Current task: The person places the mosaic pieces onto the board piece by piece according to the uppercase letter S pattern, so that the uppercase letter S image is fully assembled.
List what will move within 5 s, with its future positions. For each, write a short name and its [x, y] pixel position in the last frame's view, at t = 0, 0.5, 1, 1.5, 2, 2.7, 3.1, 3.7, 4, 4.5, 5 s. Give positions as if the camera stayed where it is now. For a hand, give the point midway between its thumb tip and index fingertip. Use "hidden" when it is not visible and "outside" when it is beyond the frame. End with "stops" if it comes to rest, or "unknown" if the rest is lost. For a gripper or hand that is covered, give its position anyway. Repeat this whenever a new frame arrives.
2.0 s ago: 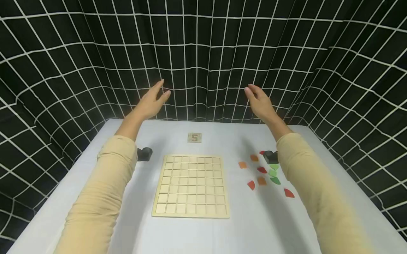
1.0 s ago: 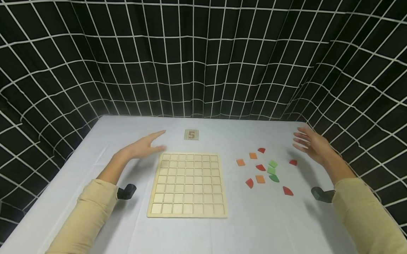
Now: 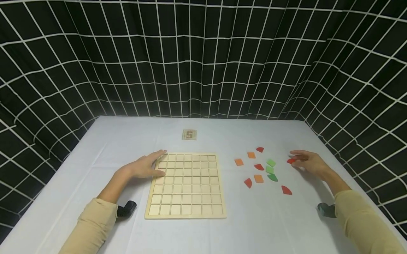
red quarter-circle tile: [291, 161] [293, 160] [284, 153] [256, 150] [232, 153] [210, 158] [202, 161] [199, 163] stops
left hand: [169, 161] [168, 165] [166, 173] unknown
right hand: [294, 158] [295, 162] [286, 153] [259, 149] [237, 153] [214, 157] [206, 160] [202, 162] [202, 163] [208, 152] [226, 141]

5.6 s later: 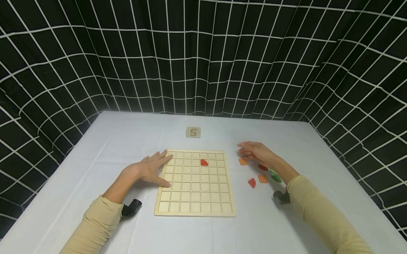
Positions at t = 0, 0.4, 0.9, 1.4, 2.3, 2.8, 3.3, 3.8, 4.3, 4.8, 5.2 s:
orange square tile: [244, 162] [244, 162] [244, 161] [244, 161] [239, 156] [225, 154] [212, 154] [201, 156] [196, 158] [196, 160] [196, 162]
right hand: [243, 146] [244, 155] [246, 161] [246, 161] [240, 156] [226, 153] [213, 153] [202, 154] [198, 157] stops

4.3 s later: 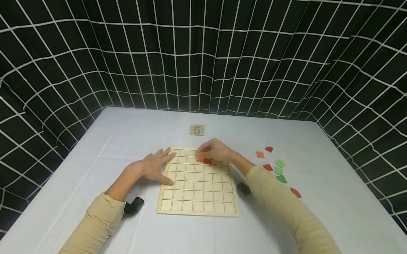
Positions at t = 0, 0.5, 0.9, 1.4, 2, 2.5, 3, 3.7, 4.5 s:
red quarter-circle tile: [268, 167] [268, 167] [268, 167] [268, 167] [268, 167] [268, 167] [268, 167] [268, 165] [254, 153]
right hand: [201, 156] [201, 157] [202, 157] [208, 143] [232, 137] [249, 145] [262, 154] [268, 163] [254, 155]

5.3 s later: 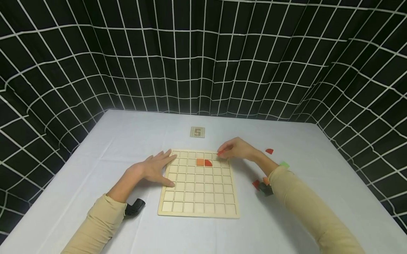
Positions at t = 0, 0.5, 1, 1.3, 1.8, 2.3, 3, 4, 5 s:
red quarter-circle tile: [220, 152] [204, 155] [192, 157] [190, 159] [191, 161] stops
right hand: [223, 155] [208, 156] [196, 159] [194, 160] [194, 160] [194, 160] [215, 137] [270, 141] [287, 160]

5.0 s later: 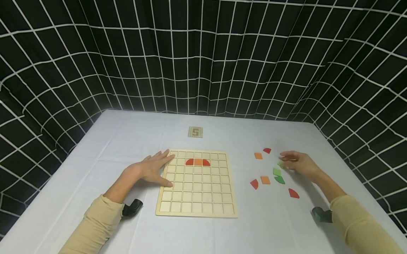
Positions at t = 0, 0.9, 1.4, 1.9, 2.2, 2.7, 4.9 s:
light green square tile: [281, 164] [279, 155] [260, 156] [237, 159] [228, 160] [213, 163] [189, 170]
right hand: [284, 159] [281, 155] [262, 155] [241, 158] [231, 160] [215, 163] [192, 168]

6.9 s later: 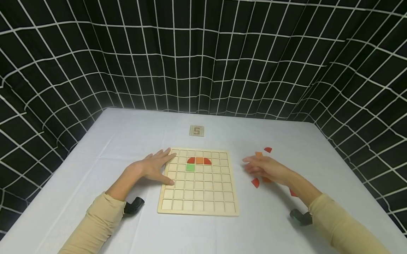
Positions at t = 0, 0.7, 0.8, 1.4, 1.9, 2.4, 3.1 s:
red quarter-circle tile: [256, 183] [256, 183] [255, 184] [256, 183] [251, 173] [232, 168] [207, 171]
right hand: [250, 162] [258, 178] [258, 180] [258, 182] [252, 176] [233, 171] [209, 174]

